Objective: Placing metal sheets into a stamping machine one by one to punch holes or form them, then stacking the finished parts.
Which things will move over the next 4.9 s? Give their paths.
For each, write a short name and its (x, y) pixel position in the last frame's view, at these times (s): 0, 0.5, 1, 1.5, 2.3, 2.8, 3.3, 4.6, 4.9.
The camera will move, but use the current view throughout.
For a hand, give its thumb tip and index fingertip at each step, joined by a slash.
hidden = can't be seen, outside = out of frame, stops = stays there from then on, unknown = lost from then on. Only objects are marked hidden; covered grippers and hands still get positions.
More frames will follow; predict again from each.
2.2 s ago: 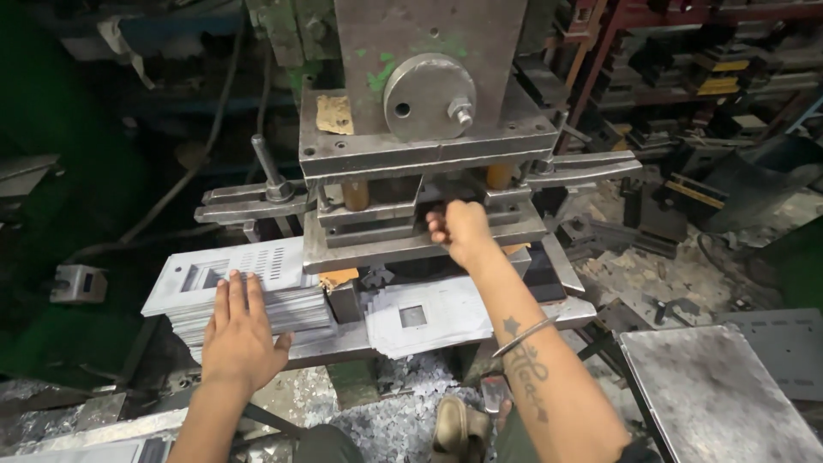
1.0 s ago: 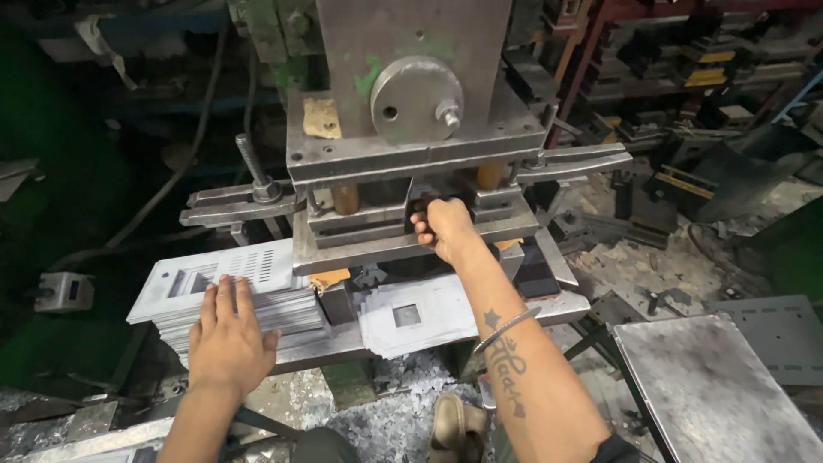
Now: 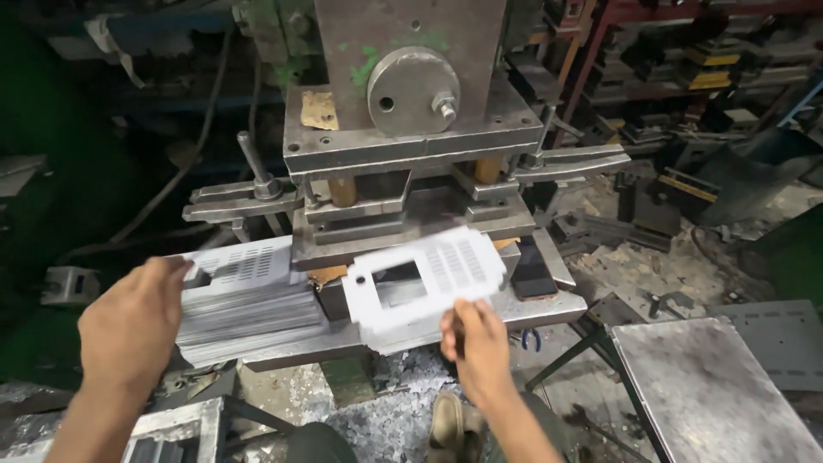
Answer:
perforated metal sheet: (424, 283) (425, 311) (425, 311) (425, 311) (425, 311) (425, 311) (425, 311) hidden hidden
perforated metal sheet: (231, 268) (219, 280) (201, 292) (205, 269) (430, 233) (445, 189) (438, 189) (427, 295) (423, 313)
left hand: (184, 271)/(175, 266) (192, 304)/(150, 294) (107, 342)/(122, 347) (94, 320)/(121, 316) (351, 258)/(375, 263) (288, 283)/(267, 272) (277, 323)/(238, 276) (267, 312)/(217, 271) (162, 328)/(110, 354)
right hand: (461, 302)/(456, 311) (454, 356)/(444, 372) (449, 383)/(442, 399) (446, 372)/(436, 388) (443, 259)/(429, 263) (437, 209)/(430, 219) (428, 210)/(419, 211) (460, 319)/(455, 331) (458, 352)/(449, 367)

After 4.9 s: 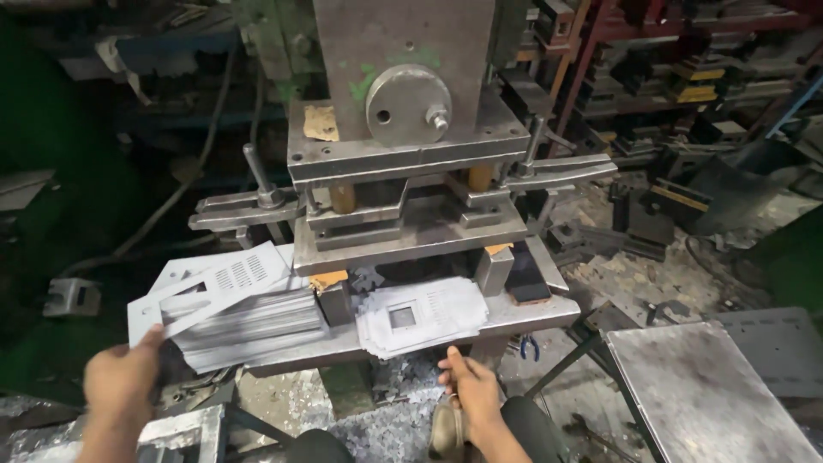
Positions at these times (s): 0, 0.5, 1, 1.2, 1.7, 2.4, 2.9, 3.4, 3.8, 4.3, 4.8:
perforated metal sheet: (210, 291) (242, 285) (421, 217) (429, 189) (432, 191) (429, 191) (432, 198) (406, 241) (420, 316) stops
perforated metal sheet: hidden hidden (221, 276) (221, 276) (221, 276) (221, 276) (223, 285) (218, 280) (229, 285) (273, 364) (420, 258)
left hand: (160, 330)/(109, 357) (143, 323)/(165, 316) (358, 261)/(367, 257) (308, 273)/(311, 262) (282, 315)/(229, 278) (278, 312)/(226, 275) (275, 314)/(231, 288) (200, 316)/(204, 304) (197, 322)/(199, 306) (259, 430)/(256, 390) (276, 324)/(251, 261)
right hand: (452, 350)/(443, 366) (442, 352)/(427, 361) (427, 232)/(414, 241) (420, 209)/(413, 213) (424, 215)/(420, 214) (424, 214)/(416, 214) (428, 212)/(420, 212) (438, 256)/(439, 269) (452, 352)/(445, 367) (384, 402)/(371, 408) (450, 270)/(444, 265)

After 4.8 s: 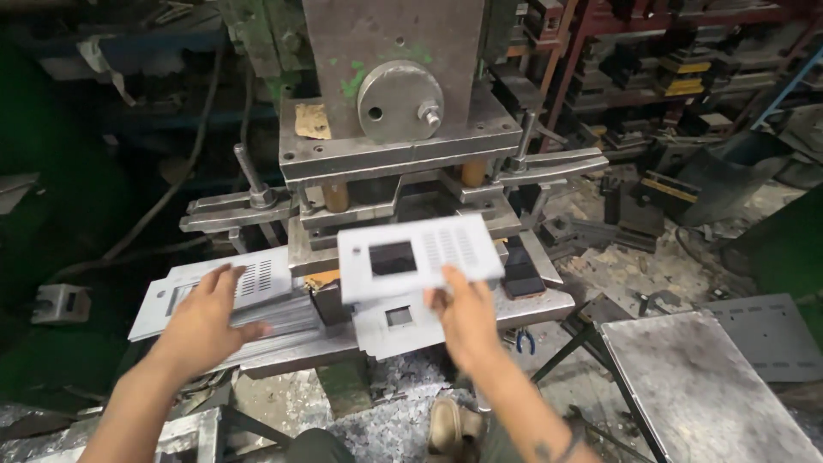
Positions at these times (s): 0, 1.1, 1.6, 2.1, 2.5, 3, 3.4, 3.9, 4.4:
perforated metal sheet: (419, 257) (429, 194) (427, 195) (429, 193) (422, 297) (424, 316) stops
perforated metal sheet: (210, 289) (210, 289) (210, 289) (210, 289) (209, 295) (325, 303) (422, 262) (403, 215) (417, 220)
left hand: (273, 325)/(246, 262) (273, 350)/(232, 275) (272, 343)/(233, 272) (267, 335)/(231, 276) (243, 326)/(225, 288) (320, 357)/(339, 296) (323, 344)/(310, 268) (275, 342)/(245, 277) (275, 341)/(243, 277)
right hand: (449, 269)/(443, 263) (422, 219)/(415, 217) (423, 214)/(413, 214) (424, 214)/(417, 211) (458, 320)/(455, 332) (395, 358)/(382, 340) (473, 277)/(462, 272) (424, 232)/(415, 239) (427, 228)/(425, 232)

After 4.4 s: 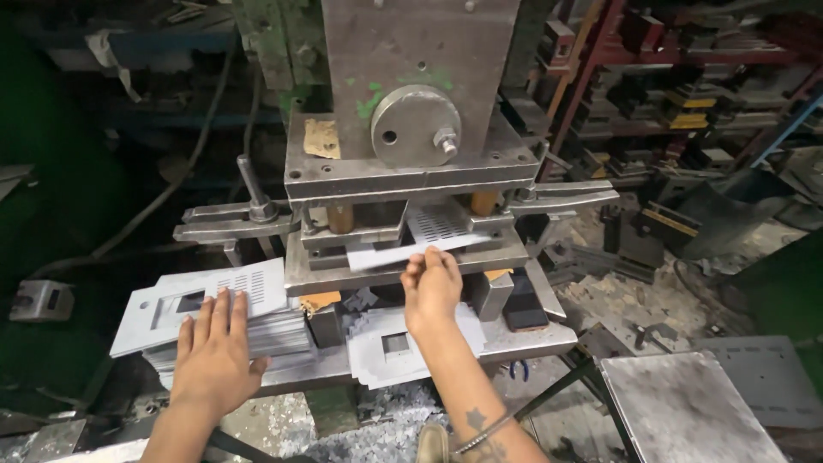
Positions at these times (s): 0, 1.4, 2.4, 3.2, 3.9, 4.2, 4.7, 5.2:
perforated metal sheet: (418, 240) (434, 217) (421, 326) (415, 340) stops
perforated metal sheet: (202, 302) (202, 302) (190, 239) (202, 316) (200, 320) (270, 359) (414, 337) (424, 242)
left hand: (264, 361)/(235, 292) (263, 350)/(239, 296) (183, 295)/(169, 268) (183, 366)/(171, 341) (201, 329)/(172, 309) (268, 391)/(250, 359) (308, 386)/(271, 330) (280, 360)/(232, 283)
right hand: (427, 249)/(426, 253) (423, 234)/(419, 240) (459, 356)/(459, 363) (441, 398)/(432, 416) (443, 449)/(435, 454) (405, 438)/(391, 432) (435, 342)/(429, 328) (429, 274)/(417, 277)

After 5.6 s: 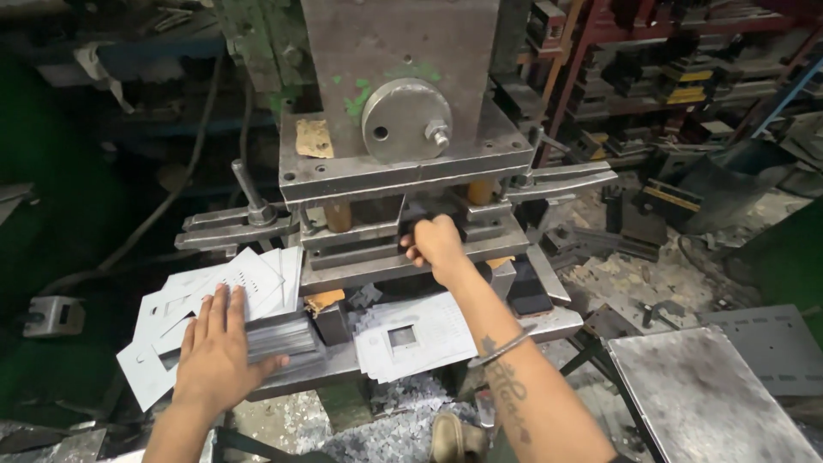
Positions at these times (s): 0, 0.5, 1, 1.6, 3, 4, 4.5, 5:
perforated metal sheet: (431, 206) (431, 207) (434, 208) (413, 226) (419, 335) stops
perforated metal sheet: (202, 319) (202, 319) (202, 319) (202, 319) (418, 235) (431, 207) (431, 207) (434, 213)
left hand: (285, 359)/(233, 284) (282, 355)/(232, 284) (276, 344)/(234, 282) (262, 339)/(231, 287) (283, 346)/(241, 285) (285, 352)/(242, 285) (281, 349)/(241, 285) (279, 339)/(241, 287)
right hand: (419, 228)/(409, 234) (420, 228)/(413, 230) (424, 227)/(416, 228) (431, 232)/(427, 241) (472, 244)/(466, 250) (424, 230)/(414, 233) (419, 221)/(414, 233) (426, 228)/(417, 230)

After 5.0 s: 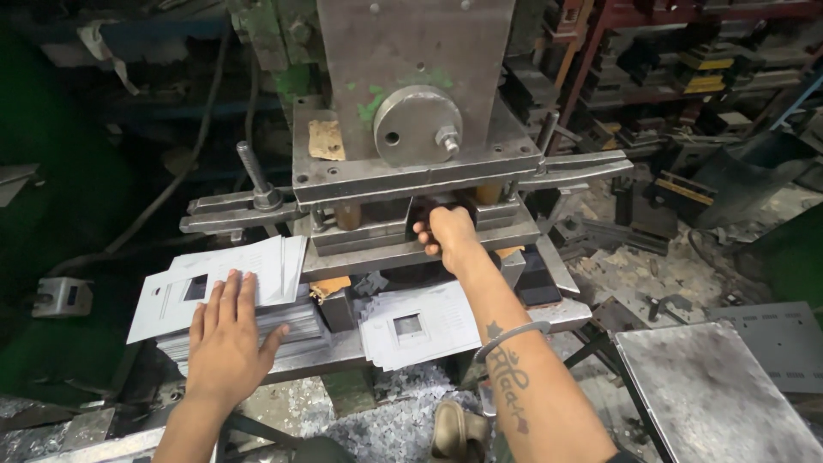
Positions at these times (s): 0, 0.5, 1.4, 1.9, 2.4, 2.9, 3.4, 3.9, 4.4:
perforated metal sheet: (440, 201) (411, 257) (436, 328) (436, 328) (436, 328) (436, 328) (436, 328) (436, 328) hidden
perforated metal sheet: (210, 287) (210, 287) (357, 295) (439, 201) (434, 193) (435, 196) (437, 192) (440, 198) (427, 303)
left hand: (283, 326)/(244, 274) (276, 328)/(240, 280) (372, 343)/(381, 294) (303, 343)/(243, 272) (302, 344)/(246, 273) (303, 342)/(247, 271) (299, 334)/(247, 270) (290, 328)/(247, 271) (272, 318)/(243, 271)
right hand: (431, 216)/(422, 218) (445, 278)/(441, 292) (419, 314)/(405, 307) (468, 245)/(462, 248) (429, 214)/(413, 219) (426, 217)/(417, 217) (427, 213)/(419, 216) (431, 211)/(420, 209) (459, 326)/(454, 336)

